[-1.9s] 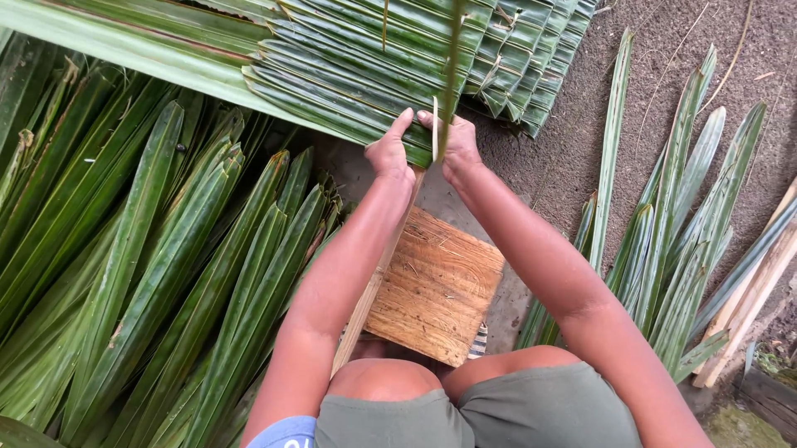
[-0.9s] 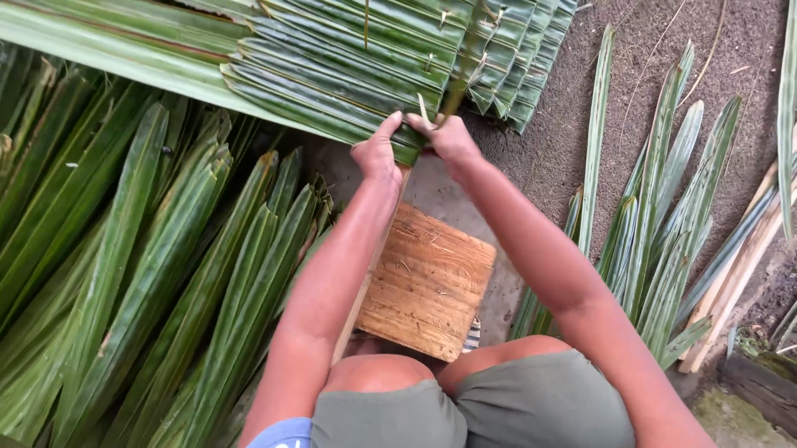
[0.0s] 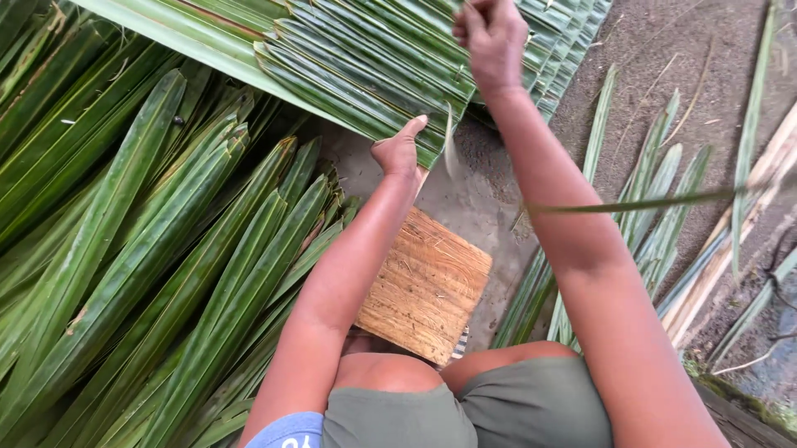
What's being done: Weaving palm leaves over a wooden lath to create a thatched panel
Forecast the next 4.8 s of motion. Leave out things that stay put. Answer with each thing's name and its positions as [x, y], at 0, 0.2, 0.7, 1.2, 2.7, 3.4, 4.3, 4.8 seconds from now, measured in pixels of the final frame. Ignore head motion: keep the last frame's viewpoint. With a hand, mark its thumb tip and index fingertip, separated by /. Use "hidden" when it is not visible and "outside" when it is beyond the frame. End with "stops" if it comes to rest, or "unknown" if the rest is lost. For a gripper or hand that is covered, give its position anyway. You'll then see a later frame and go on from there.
thin stitching strip: [648, 204] [572, 123] [241, 298] [285, 304] [261, 297] [124, 270] [168, 339] [306, 256]
thatched palm panel on wooden lath: [367, 68] [383, 60] [373, 60] [376, 63] [388, 66] [389, 70] [395, 72] [372, 74]
left hand: [424, 118]/[400, 135] [426, 121]/[402, 137] [429, 117]/[411, 127] [437, 116]/[421, 127] [434, 105]/[413, 121] [441, 105]/[412, 130] [441, 101]/[419, 132] [415, 135]/[381, 140]
right hand: [461, 13]/[459, 22] [473, 100]/[476, 101] [436, 113]/[445, 112] [439, 116]/[444, 116] [426, 124]/[434, 117] [422, 130]/[425, 136] [423, 141]/[421, 143] [448, 146]/[445, 151]

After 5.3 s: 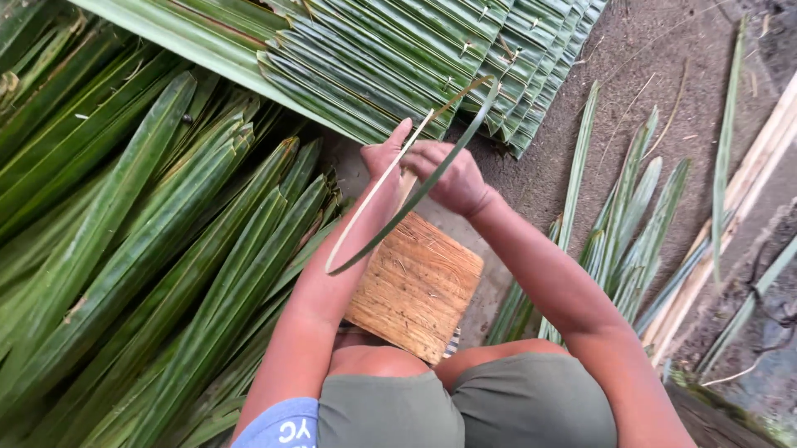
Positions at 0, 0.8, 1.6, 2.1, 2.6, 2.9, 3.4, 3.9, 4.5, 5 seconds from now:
thin stitching strip: [355, 259] hidden [453, 126] [386, 91] [388, 95] [421, 75] [465, 106] [438, 167] [421, 122] [453, 115]
thatched palm panel on wooden lath: [380, 62] [364, 56] [356, 62] [394, 45] [408, 38] [403, 39] [393, 58] [395, 67] [399, 67] [406, 63]
left hand: [416, 124]/[408, 138] [391, 107]/[385, 126] [379, 104]/[355, 137] [385, 108]/[364, 127] [393, 105]/[377, 110] [400, 121]/[391, 130] [417, 133]/[400, 136] [419, 129]/[410, 143] [419, 130]/[407, 149] [420, 131]/[403, 155]

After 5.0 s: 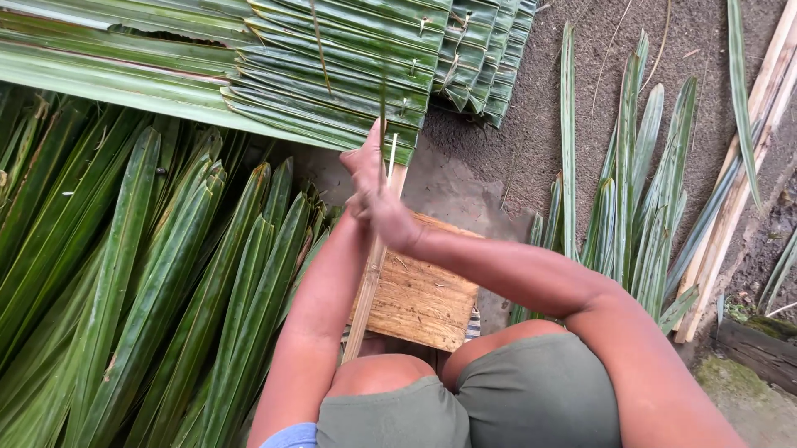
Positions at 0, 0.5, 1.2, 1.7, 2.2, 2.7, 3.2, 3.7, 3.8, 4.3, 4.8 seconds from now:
thin stitching strip: [382, 112] [383, 168] [391, 161] stops
thatched palm panel on wooden lath: [336, 68] [324, 90] stops
bunch of green palm leaves: hidden hidden hidden hidden hidden [7, 328] [32, 316] outside outside [146, 433] outside
broad green palm leaf: [115, 255] [115, 255] [115, 255] [115, 255] [115, 255] [115, 255] [115, 255] [115, 255] [115, 255] [115, 255] [96, 353]
left hand: [382, 129]/[372, 157] [386, 119]/[370, 125] [306, 344]/[307, 333] [267, 338]/[218, 327] [259, 347]/[233, 342] [77, 281]/[14, 251] [93, 263]/[56, 252] unknown
right hand: [362, 169]/[384, 152] [382, 194]/[377, 207] [406, 275]/[407, 258] [328, 377]/[329, 364] [359, 345]/[365, 317] [373, 345]/[383, 319] [368, 345]/[378, 321] [374, 353]/[378, 328] [373, 349]/[378, 324] [368, 351]/[376, 325] [368, 357]/[375, 329]

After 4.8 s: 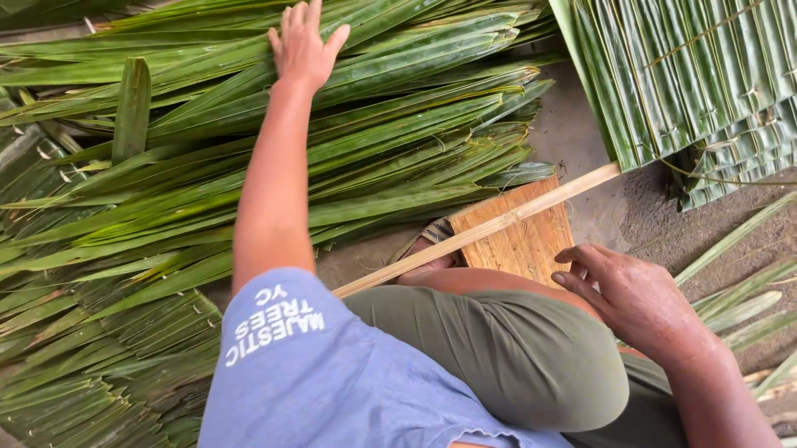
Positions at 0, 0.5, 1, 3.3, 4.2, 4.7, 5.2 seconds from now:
broad green palm leaf: [286, 68] [337, 138] [361, 122] [361, 122] hidden hidden hidden
handful of long palm leaves: hidden hidden hidden hidden [283, 152] [253, 159] [345, 187]
left hand: [347, 30]/[317, 2] [377, 142]/[363, 117] [370, 119]/[354, 109] unknown
right hand: [560, 278]/[563, 264] [559, 276]/[563, 263] [561, 277]/[565, 265] [547, 287]/[552, 284] [554, 284]/[557, 269] [577, 295]/[580, 278] [588, 309]/[592, 297]

